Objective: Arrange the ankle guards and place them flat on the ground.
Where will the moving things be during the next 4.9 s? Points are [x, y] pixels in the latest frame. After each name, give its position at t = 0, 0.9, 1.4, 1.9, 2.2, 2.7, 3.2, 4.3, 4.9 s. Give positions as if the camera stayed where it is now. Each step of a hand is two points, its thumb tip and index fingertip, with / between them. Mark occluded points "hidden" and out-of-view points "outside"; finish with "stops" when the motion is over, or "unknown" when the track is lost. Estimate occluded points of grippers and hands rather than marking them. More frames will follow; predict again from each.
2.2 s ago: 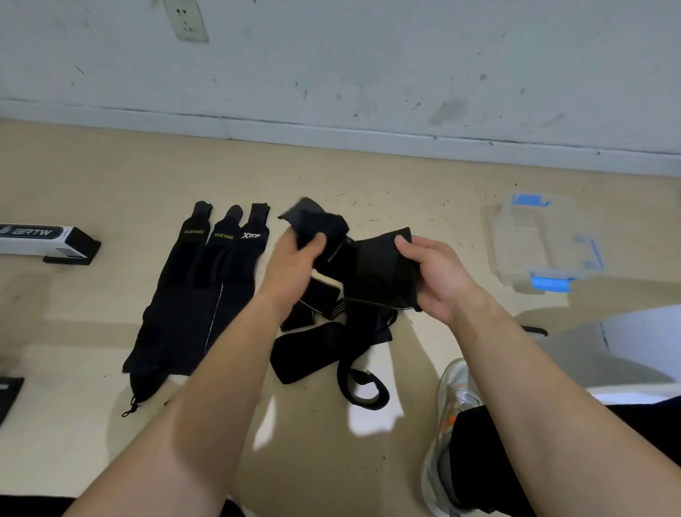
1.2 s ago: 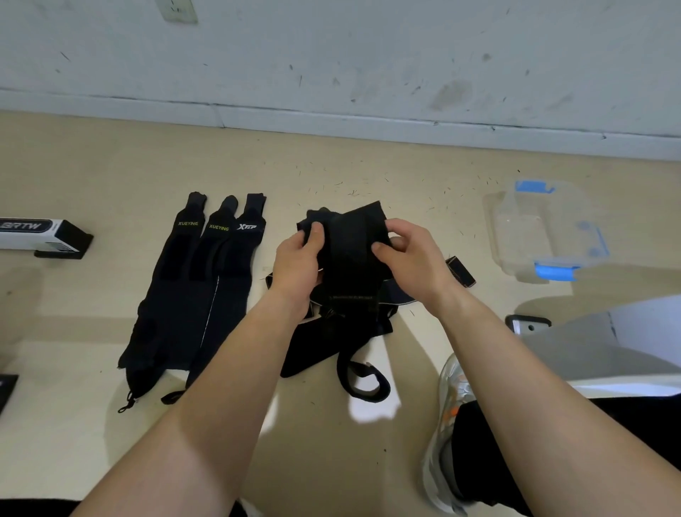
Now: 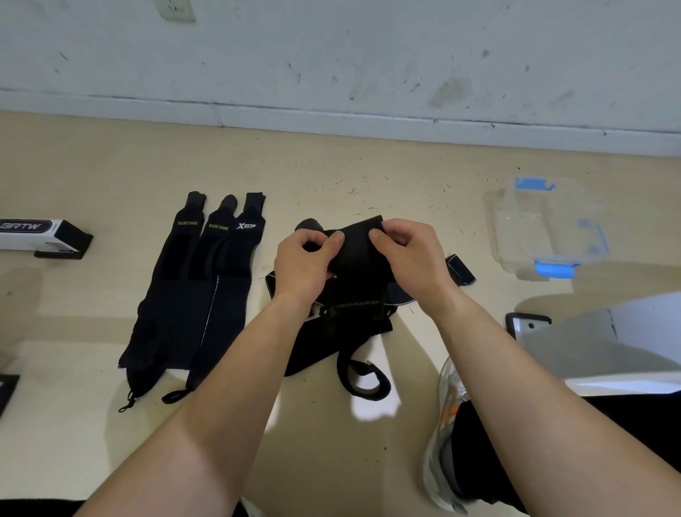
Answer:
black JINCYO wrist wrap: [351, 243] [372, 249] [378, 262] [386, 201] [406, 141] [335, 164] [264, 382] [280, 394] [267, 385]
black JINCYO wrist wrap: [314, 341] [314, 341] [314, 341] [314, 341] [314, 341] [314, 341] [314, 341] [336, 312] [310, 313]
black wrap with grey lettering: [354, 279] [364, 291] [337, 300] [339, 230] [341, 195] [371, 374] [351, 338] [425, 314] [425, 314]
left hand: [338, 230]/[334, 242] [363, 252]/[351, 282] [330, 246]/[322, 280] [314, 133]/[307, 164] [347, 56]/[353, 61] [288, 51]/outside [255, 326]/[269, 306] [316, 296]/[317, 319] [274, 272]/[270, 304]
right hand: [374, 230]/[364, 240] [389, 234]/[393, 242] [402, 242]/[392, 236] [430, 204]/[419, 211] [462, 181]/[450, 183] [404, 201]/[390, 193] [359, 377]/[352, 360] [374, 315]/[370, 299] [326, 286]/[325, 276]

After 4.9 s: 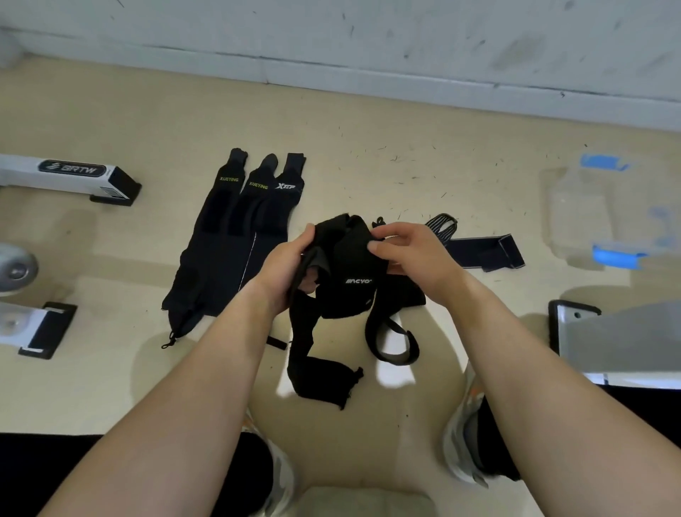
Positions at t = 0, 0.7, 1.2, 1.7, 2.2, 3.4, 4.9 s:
black JINCYO wrist wrap: [303, 336] [321, 324] [368, 222] [323, 117] [312, 230] [348, 226] [267, 190]
black JINCYO wrist wrap: [349, 272] [386, 267] [429, 199] [453, 143] [369, 153] [388, 162] [283, 174]
left hand: [317, 227]/[312, 258] [322, 221]/[320, 251] [360, 135]/[360, 141] [333, 49]/outside [338, 20]/[341, 26] [391, 106]/[369, 45] [312, 229]/[314, 229]
right hand: [369, 246]/[368, 236] [395, 231]/[387, 244] [437, 80]/[418, 88] [445, 8]/outside [381, 21]/[382, 0] [393, 27]/[393, 30] [295, 85]/[292, 81]

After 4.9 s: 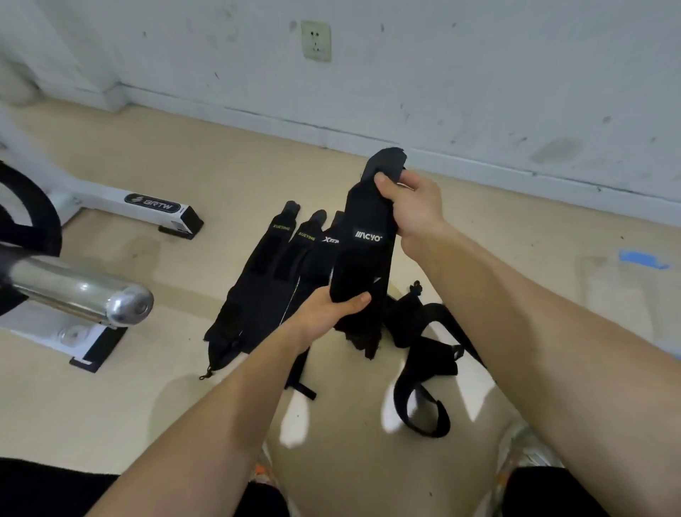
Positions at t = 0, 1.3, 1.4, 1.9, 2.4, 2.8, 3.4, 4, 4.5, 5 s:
black JINCYO wrist wrap: [356, 272] [343, 283] [346, 286] [375, 276] stops
black JINCYO wrist wrap: [365, 256] [346, 273] [349, 277] [382, 267] stops
black wrap with grey lettering: [442, 318] [442, 318] [442, 318] [442, 318] [442, 318] [442, 318] [442, 318] [442, 318] [442, 318] [460, 325]
black wrap with pale edging: [400, 318] [400, 318] [400, 318] [392, 263] [415, 259] [428, 264] [533, 276] hidden outside [486, 357]
left hand: [370, 296]/[368, 293] [328, 347]/[313, 309] [329, 356]/[319, 310] [357, 343]/[354, 323] [388, 338]/[381, 329] [375, 361]/[386, 358] [402, 290]/[404, 298] [389, 210]/[395, 221] [381, 234]/[381, 229] [395, 294]/[394, 278]
right hand: [376, 178]/[373, 175] [377, 333]/[377, 299] [388, 335]/[386, 303] [411, 319]/[401, 320] [430, 303]/[419, 305] [431, 293]/[422, 294] [428, 282]/[423, 290] [432, 318]/[422, 311] [424, 361]/[418, 350] [494, 341]/[483, 342]

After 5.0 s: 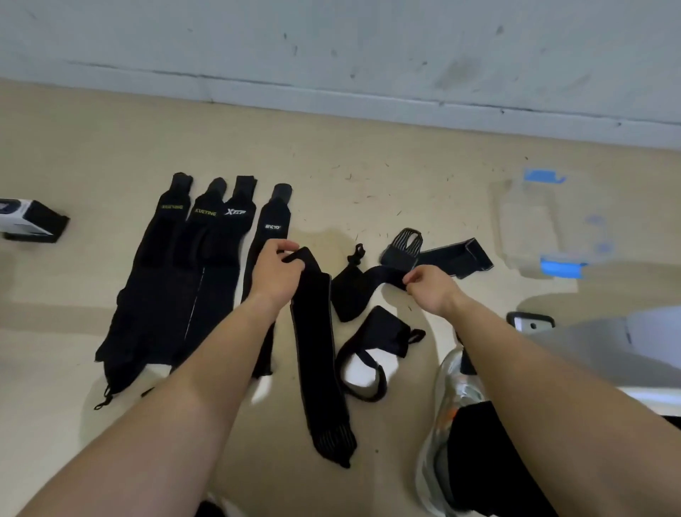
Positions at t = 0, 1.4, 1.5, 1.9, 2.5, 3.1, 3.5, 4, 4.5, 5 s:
black wrap with grey lettering: [378, 279] [416, 310] stops
black wrap with pale edging: [317, 357] [316, 349] [315, 342] [315, 344] [314, 333] [269, 222] [261, 205] [268, 258] [255, 242] [263, 260]
black wrap with pale edging: [438, 258] [410, 262] [398, 265] [385, 280] [377, 268] [359, 161] [375, 234] [324, 232] stops
left hand: [300, 262]/[296, 244] [312, 259]/[314, 256] [307, 252]/[308, 248] [313, 257]/[314, 253] [311, 235]/[309, 233] [248, 104]/[267, 132] [228, 82]/[264, 124] [266, 63]/[306, 76] [280, 87]/[294, 94] outside/[317, 87]
right hand: [413, 289]/[404, 292] [366, 283]/[361, 278] [368, 278]/[359, 278] [411, 277]/[419, 262] [402, 228]/[400, 226] [391, 14]/outside [337, 54]/[355, 40] [283, 58]/[302, 46] [276, 102]/[294, 70] [268, 97]/[294, 60]

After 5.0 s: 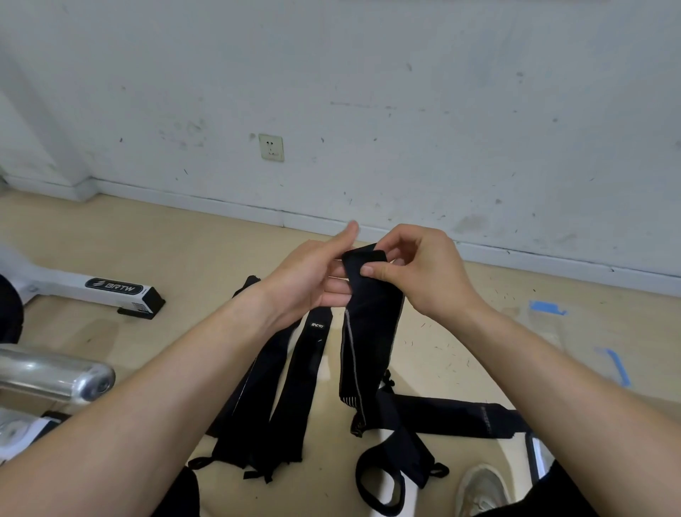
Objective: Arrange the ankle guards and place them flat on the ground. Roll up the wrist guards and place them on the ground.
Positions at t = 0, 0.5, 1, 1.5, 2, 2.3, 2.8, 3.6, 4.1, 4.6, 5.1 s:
black wrap with pale edging: [354, 341] [355, 337] [330, 342] [336, 352] [344, 343] [341, 345] [337, 348] [331, 357] [335, 355] [354, 363] [354, 363]
black wrap with pale edging: [372, 330] [363, 329] [338, 326] [341, 339] [347, 334] [342, 337] [338, 339] [333, 348] [337, 346] [358, 355] [358, 355]
left hand: [366, 231]/[380, 266] [348, 254]/[349, 240] [338, 270]/[361, 280] [339, 371]/[341, 367] [332, 388]/[340, 381] [337, 407]/[337, 371] [334, 381]/[322, 358] [320, 418]/[311, 396] [317, 431]/[319, 424] [368, 425]/[371, 424] [401, 469]/[385, 436]
right hand: [359, 270]/[374, 260] [357, 266]/[349, 278] [353, 248]/[346, 246] [364, 279]/[368, 270] [366, 298]/[373, 290] [366, 310]/[371, 303] [347, 370]/[343, 362] [339, 381]/[346, 347] [333, 404]/[333, 379] [417, 420]/[415, 409] [407, 457]/[414, 442]

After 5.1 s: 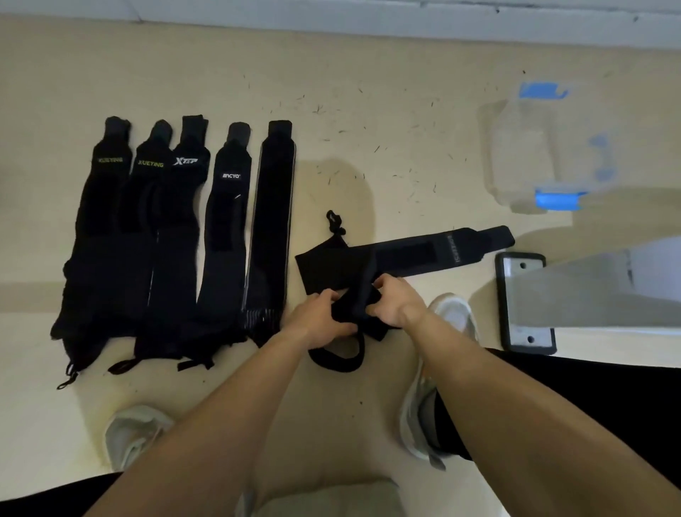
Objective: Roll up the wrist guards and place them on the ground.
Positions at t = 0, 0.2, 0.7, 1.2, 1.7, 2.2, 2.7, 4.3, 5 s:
black wrap with thumb loop: [351, 320] [352, 324] [350, 310] [314, 246] [322, 277] [330, 266] [297, 282] [265, 311] [274, 300]
left hand: [358, 325]/[339, 293] [353, 354]/[343, 297] [320, 330]/[329, 308] [294, 297]/[274, 243] [335, 321]/[311, 286] [309, 276]/[315, 288] [271, 226]/[286, 208] [270, 249]/[288, 220] [264, 214]/[278, 223]
right hand: [365, 310]/[373, 291] [364, 333]/[369, 286] [369, 280]/[363, 274] [386, 183]/[391, 186] [374, 176]/[360, 146] [358, 204]/[346, 160] [281, 226]/[292, 204] [298, 248]/[261, 237] [345, 197]/[338, 216]

